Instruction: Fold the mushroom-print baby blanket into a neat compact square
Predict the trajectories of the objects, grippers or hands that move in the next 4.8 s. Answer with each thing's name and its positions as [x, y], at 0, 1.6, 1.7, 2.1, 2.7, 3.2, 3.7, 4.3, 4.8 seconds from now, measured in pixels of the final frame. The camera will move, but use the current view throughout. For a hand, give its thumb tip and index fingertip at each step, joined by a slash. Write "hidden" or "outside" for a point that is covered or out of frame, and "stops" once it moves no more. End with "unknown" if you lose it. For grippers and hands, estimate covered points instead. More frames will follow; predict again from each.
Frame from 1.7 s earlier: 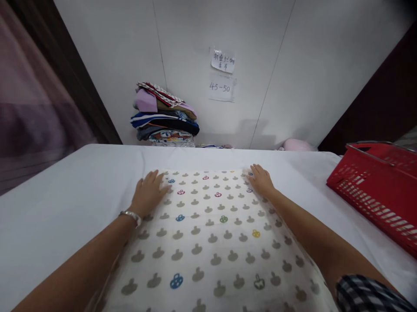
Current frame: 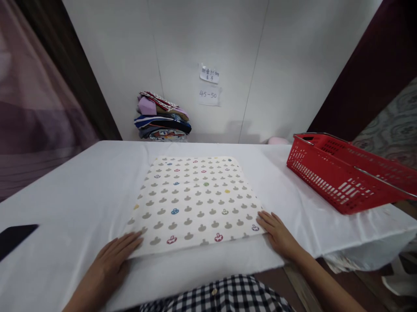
right hand: [271, 233]/[255, 220] [243, 178]/[245, 178] [244, 178]/[245, 178] [246, 177]/[246, 178] [243, 175]/[245, 175] [242, 175]/[244, 175] [243, 175]/[246, 176] [244, 175]/[245, 175] [243, 171]/[245, 169]

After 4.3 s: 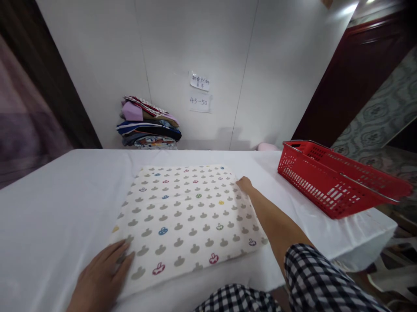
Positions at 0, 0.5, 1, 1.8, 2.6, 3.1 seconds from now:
left hand: [130, 257]/[128, 244] [122, 249]/[121, 241] [139, 188]/[132, 190] [147, 171]/[140, 176] [148, 166]/[144, 171] [154, 170]/[146, 168]
right hand: [238, 184]/[239, 184] [237, 180]/[239, 178] [233, 175]/[235, 173] [229, 168]/[232, 168] [226, 164]/[228, 168] [225, 168]/[228, 167]

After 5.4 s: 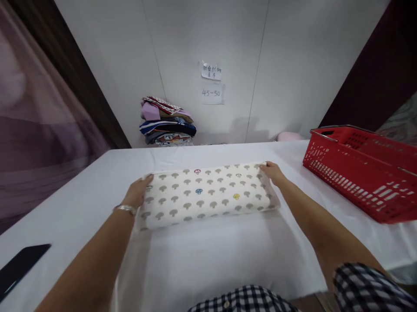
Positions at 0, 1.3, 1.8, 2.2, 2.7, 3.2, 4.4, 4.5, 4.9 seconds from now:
mushroom-print baby blanket: [208, 194] [208, 197] [206, 183] [209, 169] [213, 200] [213, 200] stops
left hand: [156, 176]/[155, 180] [169, 173]/[162, 173] [159, 149]/[156, 153] [142, 193]/[141, 186] [148, 243]/[158, 228] [174, 205]/[173, 197] [188, 194]/[185, 184] [187, 194]/[184, 184] [193, 204]/[192, 194]
right hand: [259, 167]/[261, 169] [249, 175]/[251, 166] [255, 161]/[255, 147] [277, 172]/[271, 167] [282, 211]/[270, 204] [255, 191]/[250, 188] [248, 182]/[248, 175] [251, 182]/[251, 175] [251, 190]/[247, 185]

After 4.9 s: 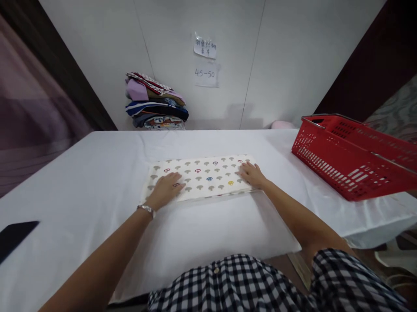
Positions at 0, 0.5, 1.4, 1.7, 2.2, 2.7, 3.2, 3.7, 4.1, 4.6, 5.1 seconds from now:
left hand: [183, 185]/[183, 176] [193, 197]/[198, 191] [192, 197]/[198, 190] [189, 198]/[199, 191] [184, 199]/[197, 189] [176, 201]/[188, 191] [142, 198]/[152, 185] [139, 210]/[150, 192] [139, 212]/[150, 194] [139, 211]/[151, 195] [142, 213]/[154, 196]
right hand: [240, 173]/[237, 169] [228, 193]/[220, 188] [238, 190]/[227, 182] [243, 190]/[232, 184] [258, 187]/[250, 181] [261, 191]/[254, 185] [257, 193]/[251, 186] [256, 194]/[249, 188] [237, 188]/[233, 184] [159, 169]/[147, 169] [159, 167]/[156, 168]

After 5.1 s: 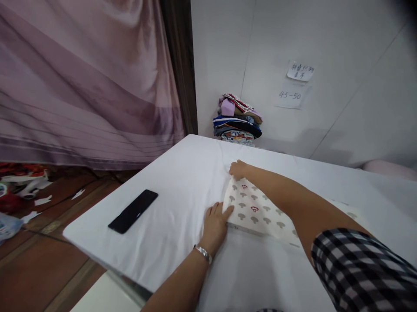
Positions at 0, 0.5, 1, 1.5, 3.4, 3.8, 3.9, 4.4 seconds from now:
mushroom-print baby blanket: [287, 215] [285, 214] [286, 215] [291, 216] [282, 209] [279, 208] [279, 208] [287, 217]
left hand: [221, 219]/[233, 207] [220, 223]/[232, 210] [221, 221]/[231, 213] [222, 220]/[230, 213] [230, 202]/[224, 196] [235, 194]/[223, 195] [235, 195]/[223, 195] [245, 204]/[236, 191]
right hand: [236, 177]/[233, 177] [235, 175]/[231, 176] [235, 175]/[231, 169] [228, 201]/[227, 189] [399, 270]/[388, 252] [368, 242]/[364, 231] [373, 242]/[368, 232] [369, 239]/[360, 226]

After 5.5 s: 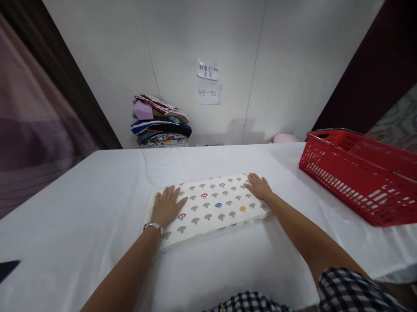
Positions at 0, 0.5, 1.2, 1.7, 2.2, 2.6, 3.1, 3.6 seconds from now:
left hand: [185, 200]/[179, 189] [217, 195]/[210, 184] [169, 196]/[161, 186] [170, 195]/[161, 187] [174, 196]/[166, 185] [182, 203]/[177, 192] stops

